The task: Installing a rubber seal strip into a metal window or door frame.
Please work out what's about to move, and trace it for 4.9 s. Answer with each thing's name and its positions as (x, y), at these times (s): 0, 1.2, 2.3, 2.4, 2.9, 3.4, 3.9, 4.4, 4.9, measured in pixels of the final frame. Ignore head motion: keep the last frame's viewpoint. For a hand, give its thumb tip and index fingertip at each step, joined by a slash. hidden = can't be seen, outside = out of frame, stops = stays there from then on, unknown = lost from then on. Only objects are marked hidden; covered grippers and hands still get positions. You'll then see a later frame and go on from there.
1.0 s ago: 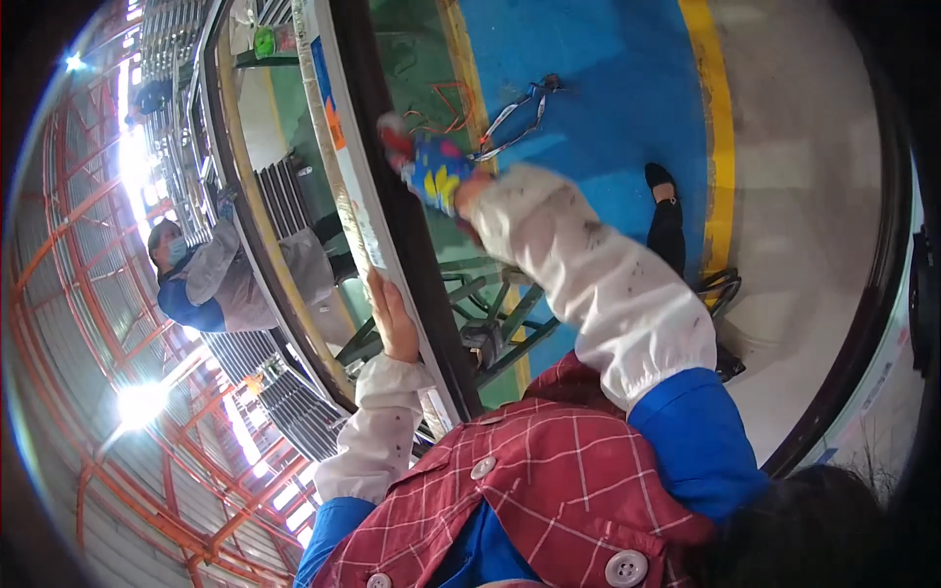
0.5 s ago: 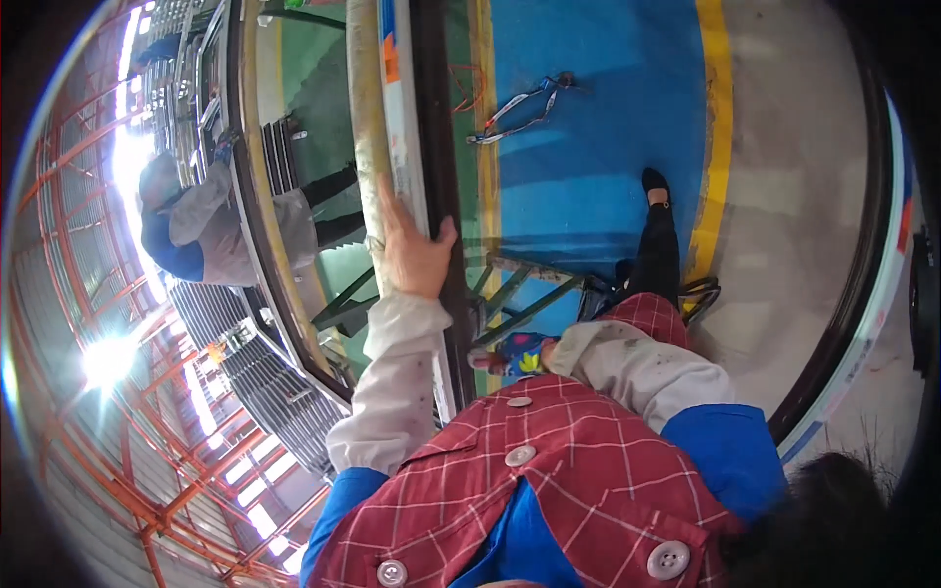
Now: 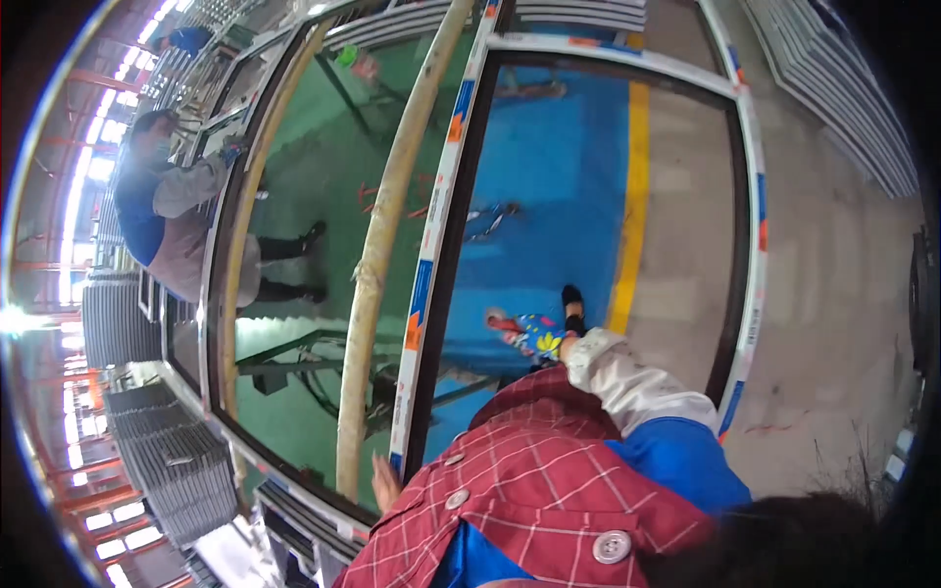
red-handled seal roller tool: (518, 332) (696, 140) (585, 109) (581, 111) (521, 98) (676, 136) (705, 163) (718, 163) (721, 199)
left hand: (399, 468)/(378, 453) (708, 134)/(707, 141) (579, 90)/(588, 101) (576, 91)/(585, 102) (513, 79)/(525, 92) (684, 122)/(685, 137) (717, 158)/(713, 171) (733, 161)/(728, 173) (733, 185)/(731, 196)
right hand: (503, 339)/(506, 340) (731, 153)/(746, 143) (744, 166)/(746, 177) (745, 166)/(746, 175) (752, 176)/(752, 184) (753, 182)/(751, 188) (748, 158)/(742, 164) (747, 158)/(742, 172) (770, 204)/(753, 215)

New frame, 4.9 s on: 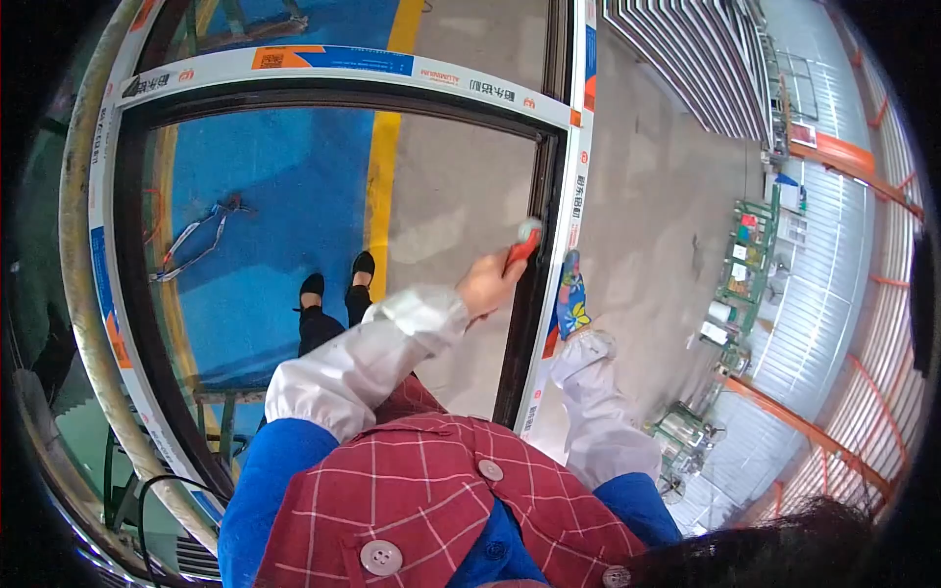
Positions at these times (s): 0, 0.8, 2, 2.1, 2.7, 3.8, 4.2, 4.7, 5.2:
red-handled seal roller tool: (503, 270) (515, 220) (503, 275) (495, 309) (465, 435) (473, 348) (462, 368) (462, 422) (460, 516)
left hand: (525, 257)/(518, 260) (531, 226)/(527, 226) (523, 269)/(519, 268) (516, 305)/(514, 301) (482, 437)/(472, 435) (489, 364)/(486, 354) (541, 351)/(527, 328) (547, 327)/(529, 310) (548, 390)/(539, 371)
right hand: (571, 256)/(543, 257) (575, 246)/(543, 246) (569, 265)/(552, 251) (569, 265)/(553, 251) (503, 385)/(501, 369) (476, 352)/(474, 332) (491, 379)/(481, 363) (490, 440)/(477, 427) (473, 527)/(468, 515)

